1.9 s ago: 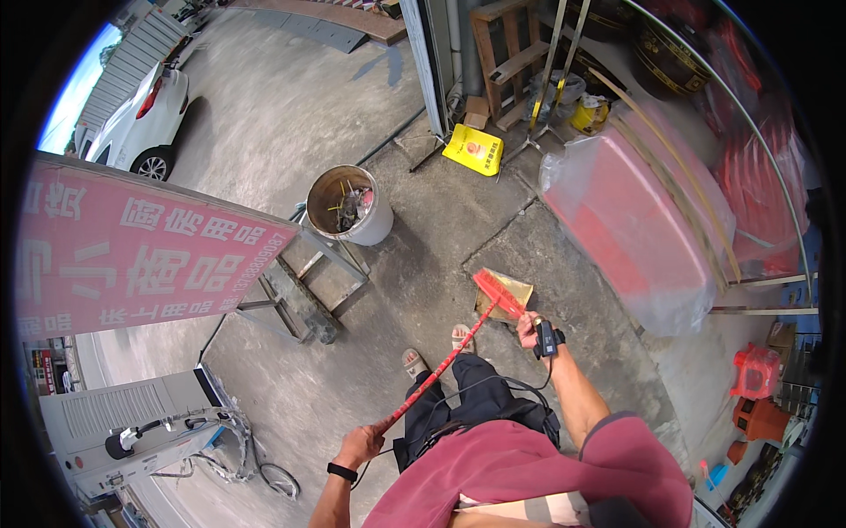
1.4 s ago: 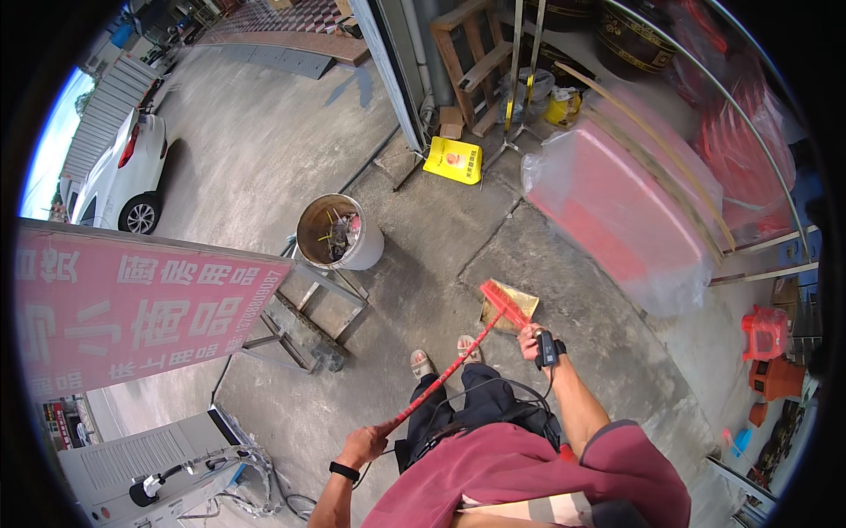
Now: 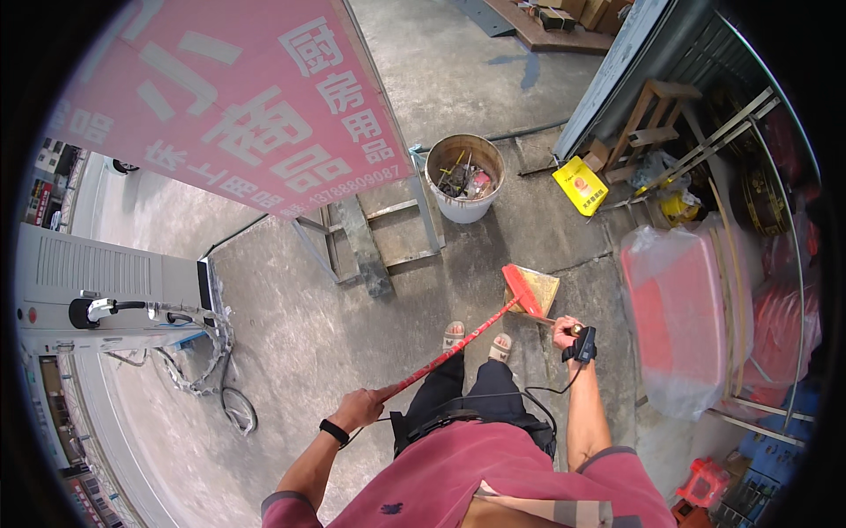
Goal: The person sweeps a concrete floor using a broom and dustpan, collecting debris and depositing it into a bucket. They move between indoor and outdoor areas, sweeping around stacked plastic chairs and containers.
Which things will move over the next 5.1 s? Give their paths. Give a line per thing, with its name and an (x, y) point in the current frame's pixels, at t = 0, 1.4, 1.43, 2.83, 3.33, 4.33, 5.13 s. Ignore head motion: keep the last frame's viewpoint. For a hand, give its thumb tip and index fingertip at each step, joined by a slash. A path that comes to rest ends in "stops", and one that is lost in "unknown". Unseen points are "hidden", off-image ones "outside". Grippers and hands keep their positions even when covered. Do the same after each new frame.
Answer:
red broom: (463, 343) (401, 294) (400, 295) (390, 321) (380, 329) (370, 343) (372, 346)
long-handled brass-colored dustpan: (535, 292) (450, 161) (446, 161) (447, 177) (447, 178) (450, 178) (442, 185)
left hand: (379, 405)/(398, 383) (359, 418)/(358, 391) (356, 420)/(355, 393) (339, 436)/(341, 411) (326, 456)/(327, 433) (330, 461)/(328, 439) (333, 462)/(331, 439)
right hand: (565, 314)/(560, 317) (483, 275)/(490, 267) (479, 281)/(488, 269) (478, 308)/(491, 285) (477, 305)/(489, 284) (477, 315)/(490, 294) (473, 320)/(487, 296)

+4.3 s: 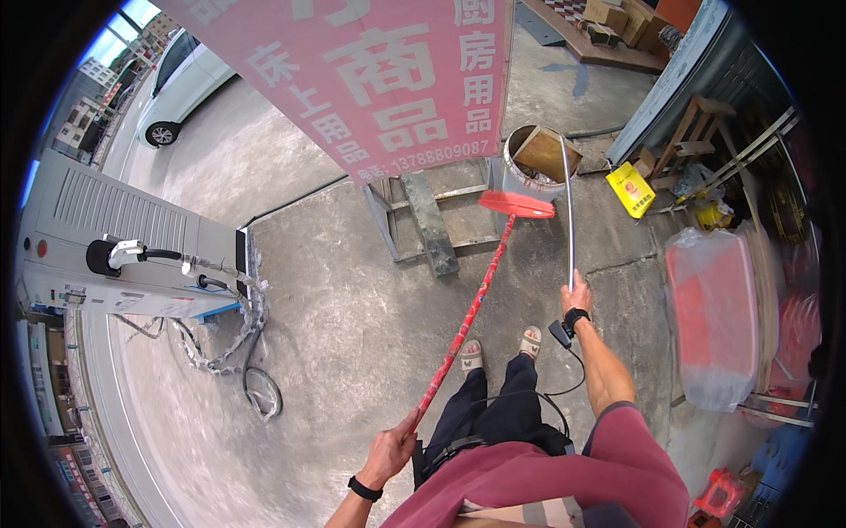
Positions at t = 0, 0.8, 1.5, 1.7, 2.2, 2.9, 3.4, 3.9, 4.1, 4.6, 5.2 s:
red broom: (477, 298) (478, 302) (475, 316) (479, 317) (507, 342) (442, 439) (364, 462) (308, 455) (284, 437) (243, 375) (240, 343)
long-handled brass-colored dustpan: (547, 154) (544, 158) (583, 134) (620, 150) (615, 326) (550, 372) (464, 375) (339, 361) (304, 345) (272, 316) (269, 310)
left hand: (415, 437)/(415, 410) (416, 439)/(416, 411) (412, 442)/(413, 416) (410, 437)/(412, 411) (446, 430)/(442, 411) (440, 510)/(435, 489) (398, 521)/(393, 504) (354, 505)/(347, 492) (331, 487)/(326, 477) (276, 405)/(273, 401) (269, 389)/(263, 381)
right hand: (565, 286)/(576, 268) (566, 288)/(576, 268) (598, 284)/(611, 268) (625, 306)/(634, 294) (626, 383)/(627, 393) (609, 386)/(612, 392) (533, 356)/(538, 362) (376, 321)/(380, 328) (320, 302)/(322, 307) (269, 283)/(265, 290) (266, 280)/(262, 286)

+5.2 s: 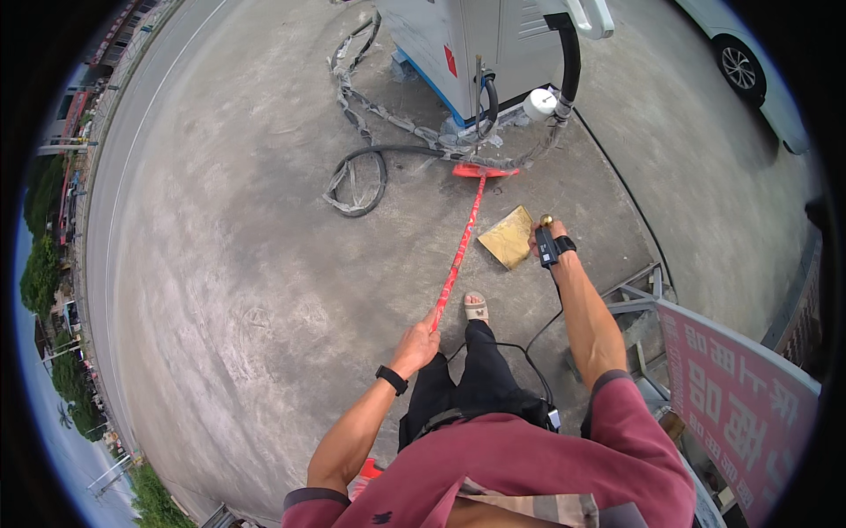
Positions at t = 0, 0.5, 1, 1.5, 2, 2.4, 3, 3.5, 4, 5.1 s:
red broom: (464, 243) (443, 279) (422, 328) (308, 362) (258, 378) (247, 334) (203, 323) (184, 300) (164, 310) (165, 288)
long-handled brass-colored dustpan: (509, 236) (505, 240) (500, 250) (431, 272) (322, 285) (291, 278) (284, 271) (256, 269) (203, 254) (196, 253)
left hand: (436, 338)/(434, 311) (416, 380)/(412, 353) (409, 404)/(409, 382) (349, 416)/(347, 403) (291, 416)/(292, 406) (274, 382)/(276, 372) (216, 368)/(223, 359) (187, 349)/(195, 341) (175, 338)/(178, 332) (165, 319)/(172, 313)
right hand: (547, 220)/(540, 221) (549, 219)/(544, 223) (537, 239)/(538, 241) (483, 260)/(488, 265) (350, 246)/(350, 249) (299, 250)/(297, 258) (290, 249)/(296, 243) (254, 238)/(263, 241) (204, 232)/(210, 229) (190, 236)/(196, 231)

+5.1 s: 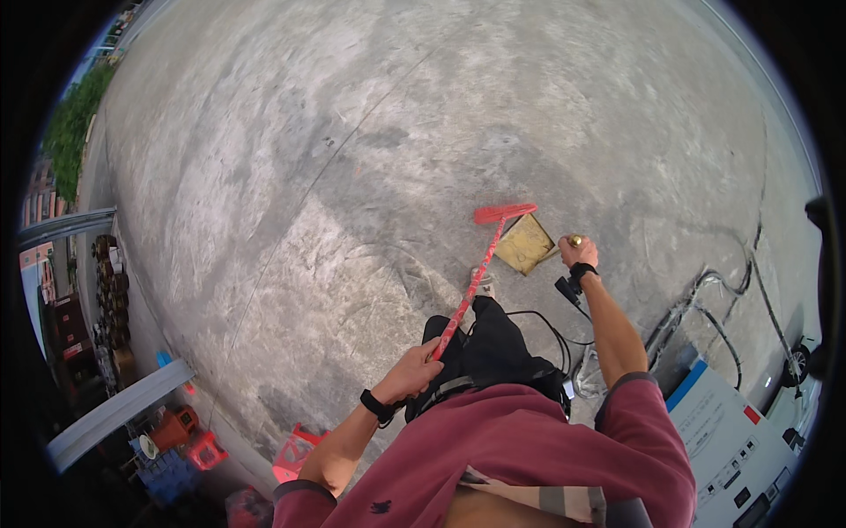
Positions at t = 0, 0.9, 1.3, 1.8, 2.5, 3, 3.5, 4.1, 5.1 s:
red broom: (478, 276) (276, 203) (284, 204) (308, 159) (317, 145) (304, 146) (281, 172) (274, 156) (262, 129)
long-handled brass-colored dustpan: (525, 244) (412, 158) (355, 139) (356, 134) (367, 141) (369, 143) (373, 131) (405, 110) (384, 117)
left hand: (440, 365)/(445, 340) (298, 269)/(303, 259) (319, 251)/(321, 246) (332, 219)/(333, 217) (335, 205)/(343, 197) (334, 201)/(339, 198) (319, 215)/(323, 214) (285, 212)/(290, 211) (273, 140)/(276, 142)
right hand: (561, 239)/(566, 243) (459, 133)/(460, 136) (373, 116)/(377, 115) (361, 106)/(369, 105) (364, 100)/(374, 102) (372, 101)/(378, 103) (394, 92)/(399, 93) (428, 81)/(440, 85) (366, 101)/(370, 105)

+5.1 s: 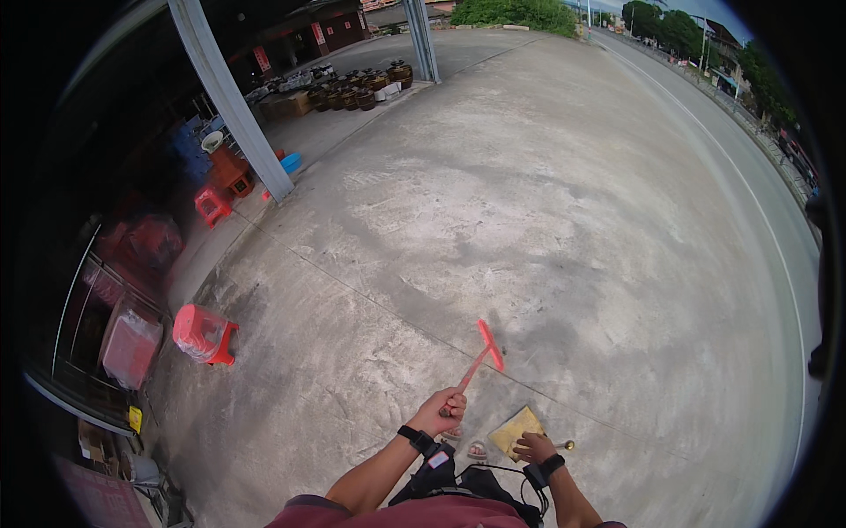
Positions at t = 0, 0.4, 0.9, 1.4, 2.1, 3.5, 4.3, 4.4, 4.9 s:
red broom: (475, 367) (478, 375) (485, 399) (446, 430) (323, 465) (189, 477) (148, 462) (146, 461) (133, 459)
long-handled brass-colored dustpan: (517, 432) (517, 432) (517, 432) (517, 432) (506, 441) (235, 420) (188, 424) (184, 426) (159, 424)
left hand: (460, 387)/(458, 390) (477, 390)/(477, 391) (457, 443)/(457, 445) (412, 494)/(417, 486) (340, 520)/(345, 521) (214, 512)/(219, 510) (156, 487)/(164, 488) (154, 486)/(161, 487) (137, 479)/(143, 481)
right hand: (521, 439)/(520, 437) (454, 446)/(442, 447) (493, 449)/(493, 444) (561, 458)/(563, 470) (552, 399)/(558, 407) (245, 373)/(255, 373) (189, 389)/(193, 397) (185, 393)/(189, 400) (161, 404)/(159, 403)

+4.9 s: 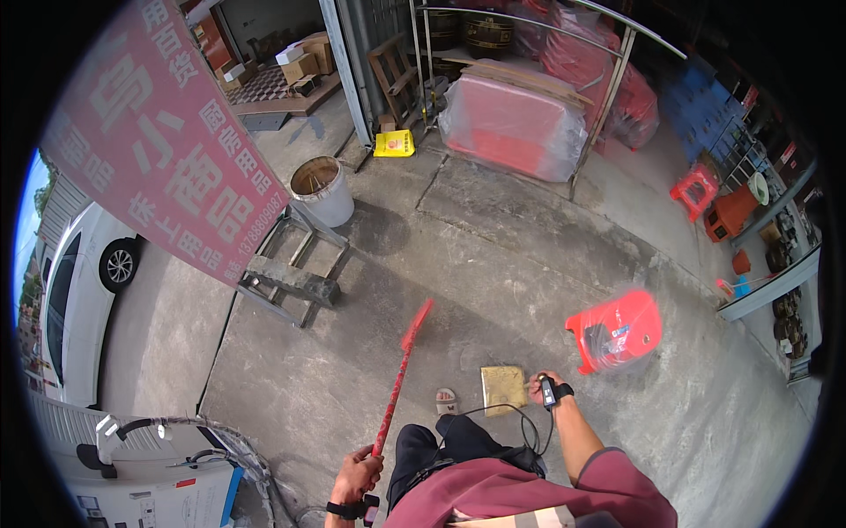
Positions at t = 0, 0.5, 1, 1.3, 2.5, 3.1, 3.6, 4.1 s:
red broom: (399, 376) (354, 307) (319, 271) (315, 264) (322, 261) (325, 250) (382, 222) (494, 206)
long-handled brass-colored dustpan: (504, 389) (431, 286) (347, 179) (307, 126) (286, 145) (320, 111) (474, 184) (565, 217)
left hand: (382, 459)/(383, 453) (336, 376)/(341, 375) (291, 332)/(300, 334) (295, 325)/(304, 326) (303, 322)/(311, 325) (285, 305)/(290, 308) (328, 260)/(328, 264) (431, 223)/(432, 227)
right hand: (538, 371)/(542, 375) (490, 301)/(492, 307) (407, 179)/(416, 180) (351, 143)/(358, 143) (350, 208)/(352, 208) (359, 188)/(362, 192) (469, 246)/(475, 255) (549, 282)/(551, 292)

